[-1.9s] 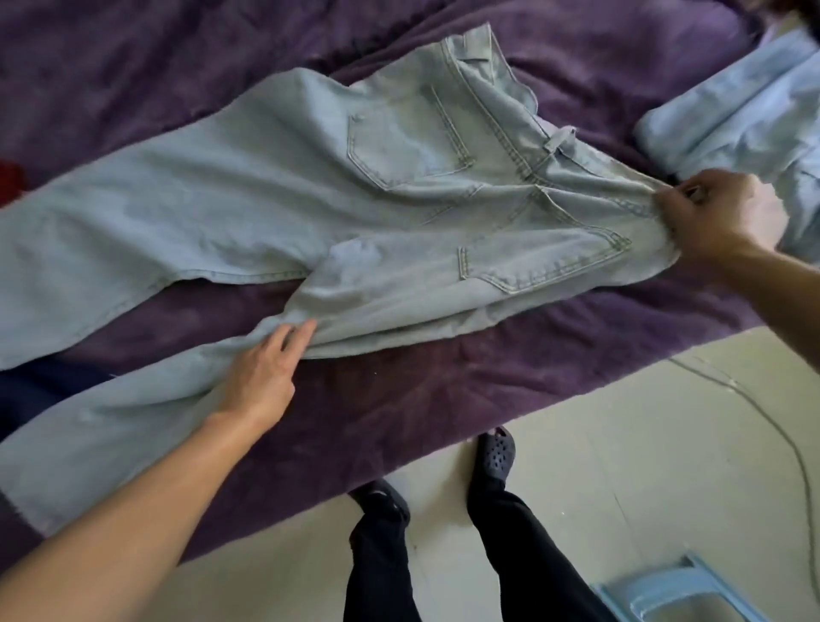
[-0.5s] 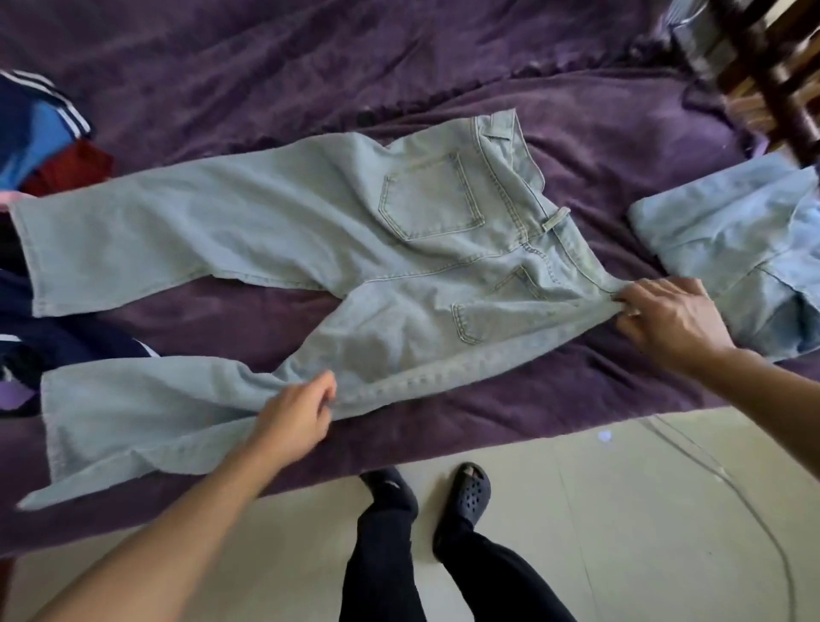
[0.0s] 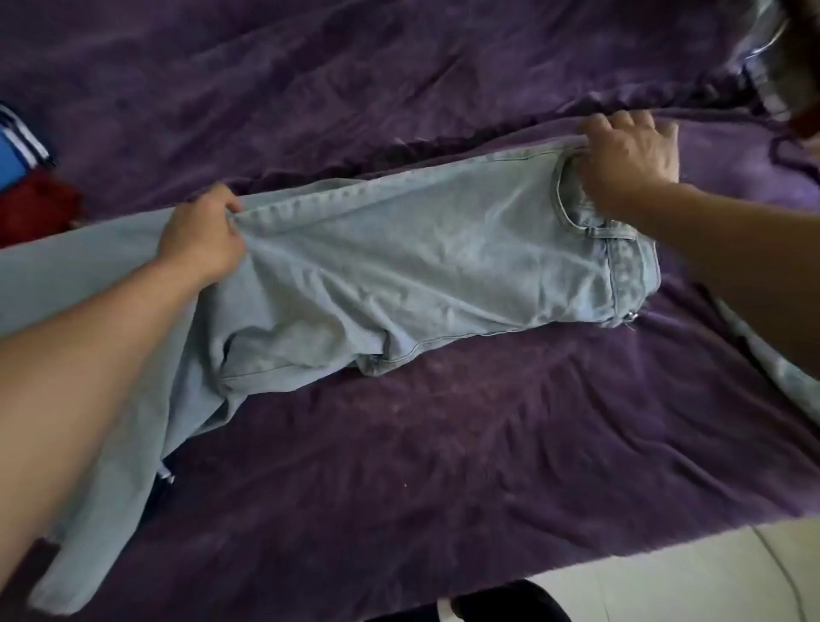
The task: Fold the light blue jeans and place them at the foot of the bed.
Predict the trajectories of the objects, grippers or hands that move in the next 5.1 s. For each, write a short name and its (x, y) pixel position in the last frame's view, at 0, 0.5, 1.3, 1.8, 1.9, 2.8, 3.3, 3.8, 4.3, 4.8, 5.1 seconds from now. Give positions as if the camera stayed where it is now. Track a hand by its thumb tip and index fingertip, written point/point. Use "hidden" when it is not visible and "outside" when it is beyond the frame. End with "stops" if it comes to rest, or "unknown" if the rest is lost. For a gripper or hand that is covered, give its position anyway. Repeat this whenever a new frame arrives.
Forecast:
light blue jeans: (346, 282) (331, 287) (249, 303) (163, 297) (163, 293) (159, 270) (190, 279) (206, 286) (387, 255) (392, 253) (383, 247)
left hand: (227, 226)/(234, 208) (302, 262)/(294, 225) (70, 576)/(78, 530) (72, 495)/(86, 448) (69, 467)/(69, 452) outside (8, 316)/outside outside (359, 242)/(352, 191) (202, 284)/(162, 285) (219, 266)/(208, 263)
right hand: (585, 157)/(593, 131) (473, 239)/(484, 200) (192, 362)/(175, 350) (127, 276)/(130, 269) (136, 269)/(143, 266) (114, 325)/(118, 280) (168, 341)/(168, 301) (287, 315)/(320, 276) (447, 289)/(463, 251) (321, 278)/(326, 234) (339, 267)/(348, 231)

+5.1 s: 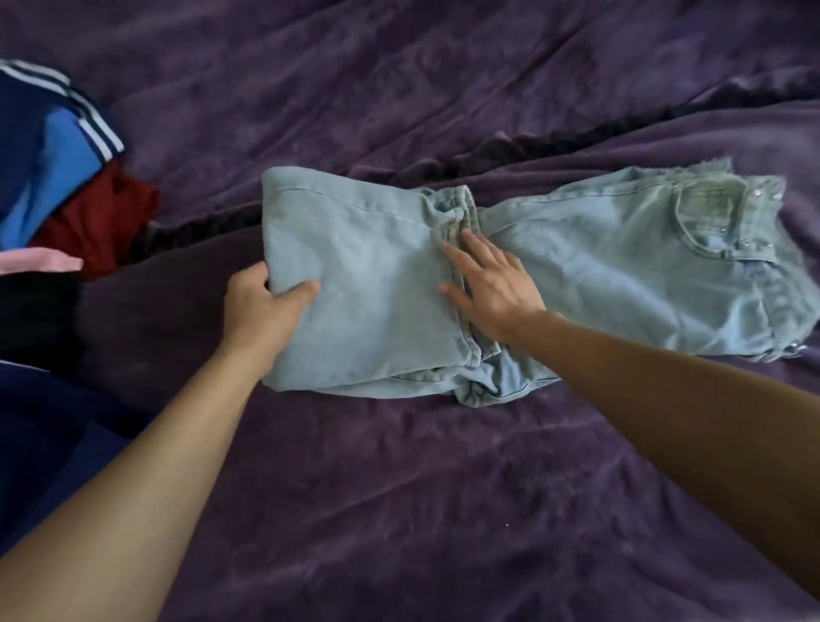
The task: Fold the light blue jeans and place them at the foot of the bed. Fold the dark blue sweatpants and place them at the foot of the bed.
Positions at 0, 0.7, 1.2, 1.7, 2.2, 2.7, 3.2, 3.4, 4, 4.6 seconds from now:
light blue jeans: (512, 269) (704, 265) (642, 291) outside outside outside outside stops
left hand: (321, 283)/(309, 280) (766, 245)/(746, 238) (546, 274)/(515, 286) outside outside outside (819, 380)/(784, 364) (685, 565)/(661, 539) outside outside
right hand: (442, 283)/(448, 241) outside (715, 245)/(749, 210) outside outside outside outside outside outside outside

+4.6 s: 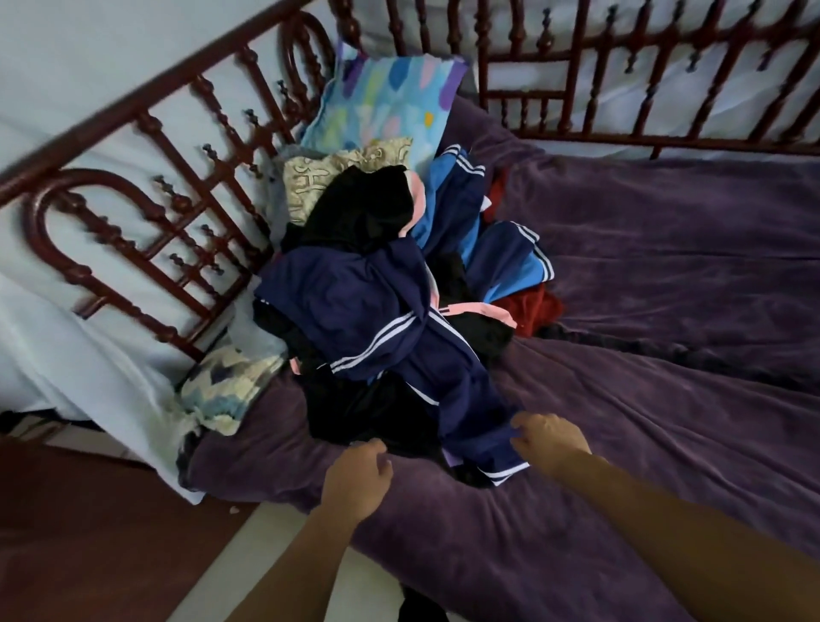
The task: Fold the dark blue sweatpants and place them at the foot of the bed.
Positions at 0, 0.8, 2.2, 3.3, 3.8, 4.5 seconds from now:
dark blue sweatpants with white stripes: (384, 327) (401, 318) (703, 503) outside outside (815, 540)
left hand: (387, 456)/(385, 445) (278, 312)/(294, 289) outside outside (764, 530)/(752, 490) (679, 419)/(659, 401)
right hand: (518, 436)/(512, 425) (342, 355)/(348, 330) outside outside outside outside

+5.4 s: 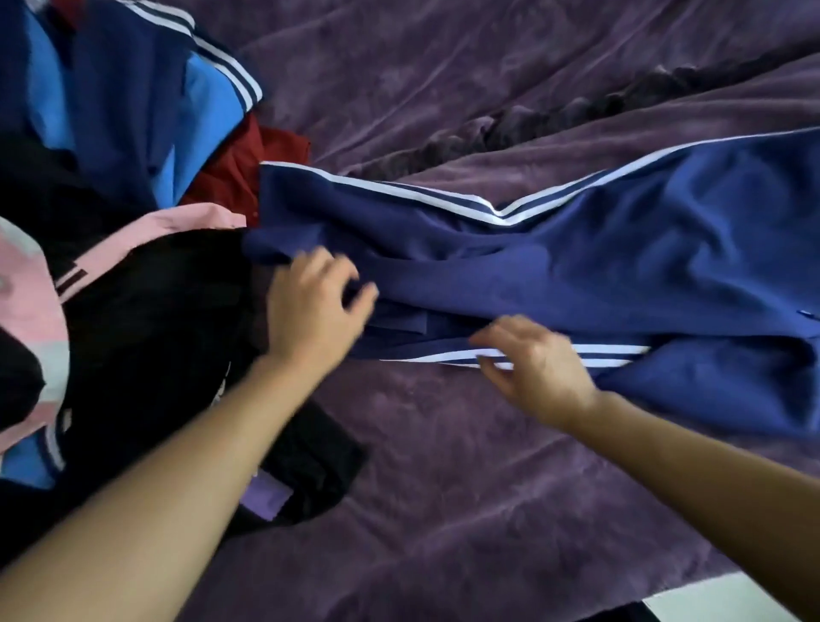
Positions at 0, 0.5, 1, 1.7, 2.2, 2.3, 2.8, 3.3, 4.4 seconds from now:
dark blue sweatpants with white stripes: (602, 276) (654, 317) (665, 331) (650, 327) (656, 355) (646, 350) (654, 333) (693, 311) (760, 300)
left hand: (369, 285)/(349, 274) (304, 420)/(298, 419) (386, 528)/(380, 471) (416, 461)/(414, 390) (276, 473)/(280, 482) (243, 441)/(253, 433) (510, 516)/(518, 481) (600, 434)/(601, 410) (541, 246)/(537, 240)
right hand: (486, 359)/(475, 332) (526, 468)/(531, 453) (632, 458)/(620, 409) (596, 432)/(574, 387) (624, 428)/(665, 438) (620, 374)/(639, 345) (682, 467)/(693, 418) outside outside

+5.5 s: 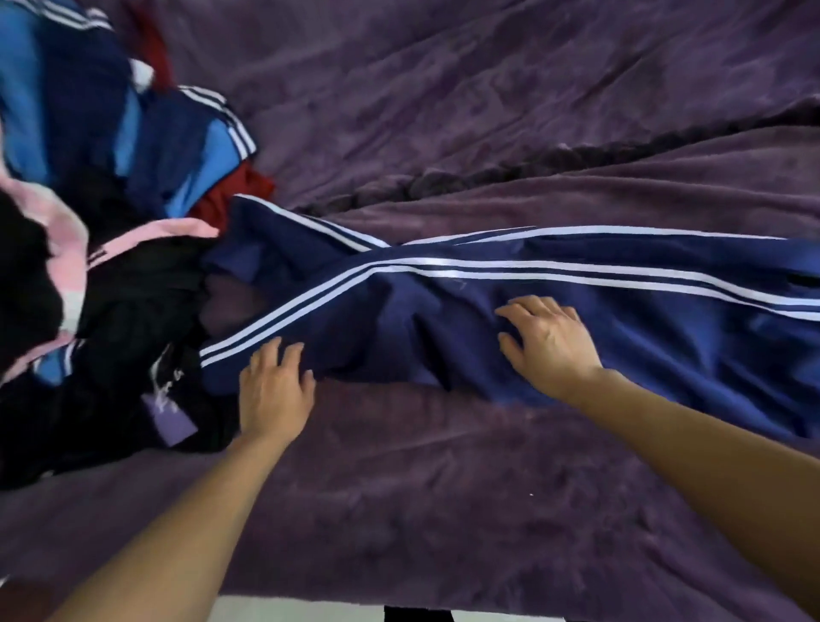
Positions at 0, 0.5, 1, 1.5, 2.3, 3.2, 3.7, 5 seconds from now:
dark blue sweatpants with white stripes: (525, 308) (396, 306) (408, 291) (420, 301) (556, 323) (606, 321) (588, 313) (553, 317)
left hand: (306, 374)/(294, 347) (207, 352)/(205, 352) (227, 209)/(203, 205) (256, 250)/(235, 238) (481, 275)/(491, 246) (587, 226)/(592, 200) (407, 341)/(410, 338) (416, 312)/(419, 293)
right hand: (504, 337)/(500, 312) (327, 291)/(333, 267) (341, 225)/(357, 195) (357, 313)/(378, 279) (612, 379)/(649, 338) (742, 363)/(762, 322) (575, 341)/(572, 332) (669, 273)/(713, 250)

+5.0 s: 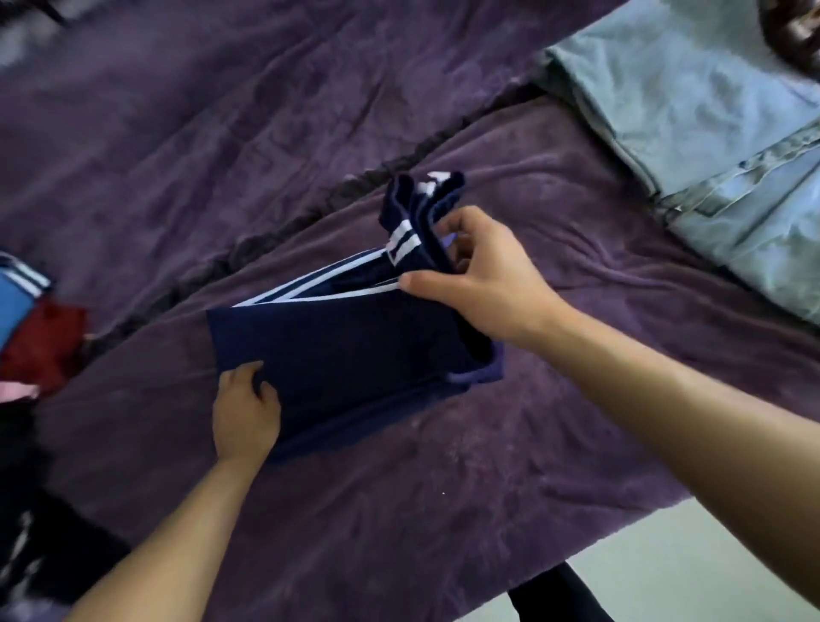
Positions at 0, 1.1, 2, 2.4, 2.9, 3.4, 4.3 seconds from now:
dark blue sweatpants with white stripes: (365, 340) (289, 368) (502, 194) outside outside (774, 18) (795, 152)
left hand: (261, 383)/(260, 362) (268, 345)/(249, 292) (364, 184)/(382, 161) outside (647, 21)/outside (634, 57)/(617, 17) outside
right hand: (397, 280)/(432, 245) (357, 301)/(348, 249) (544, 232)/(570, 221) (776, 35)/(802, 35) (798, 65)/outside (701, 101)/(709, 63) (338, 580)/(343, 538)

